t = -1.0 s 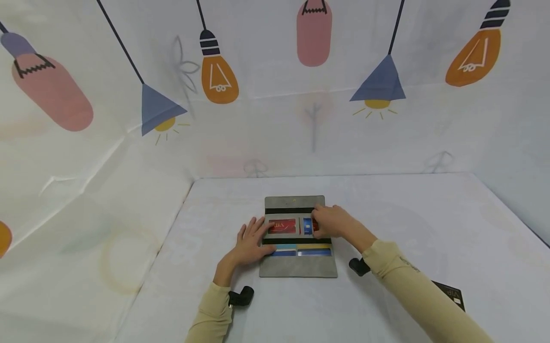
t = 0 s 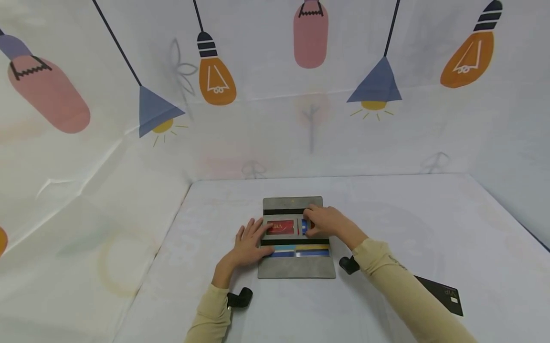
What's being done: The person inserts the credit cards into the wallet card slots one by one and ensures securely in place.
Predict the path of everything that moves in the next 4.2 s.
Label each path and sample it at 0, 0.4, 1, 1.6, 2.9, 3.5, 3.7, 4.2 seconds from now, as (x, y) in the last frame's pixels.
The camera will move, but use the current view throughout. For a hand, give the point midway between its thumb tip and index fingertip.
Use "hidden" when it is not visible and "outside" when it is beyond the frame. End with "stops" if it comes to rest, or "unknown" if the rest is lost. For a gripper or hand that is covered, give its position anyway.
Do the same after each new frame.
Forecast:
black credit card: (441, 295) (441, 295) (441, 295) (441, 295) (431, 285) (431, 282) (428, 281) (393, 255)
right hand: (308, 230) (312, 233) (364, 246) (429, 276) (441, 290) (437, 288) (432, 287) (396, 260)

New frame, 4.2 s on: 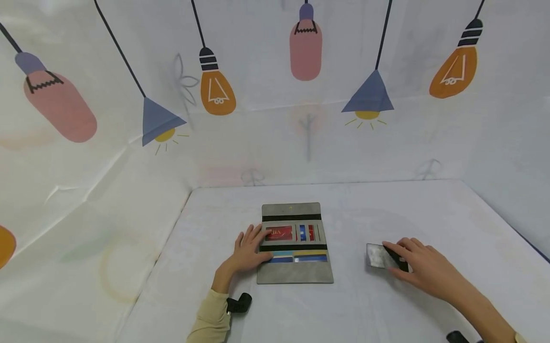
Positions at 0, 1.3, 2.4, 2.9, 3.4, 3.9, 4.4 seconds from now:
black credit card: (387, 257) (328, 229) (323, 231) (322, 232) (322, 232) (318, 231) hidden
right hand: (391, 262) (332, 234) (319, 238) (326, 240) (328, 239) (321, 239) unknown

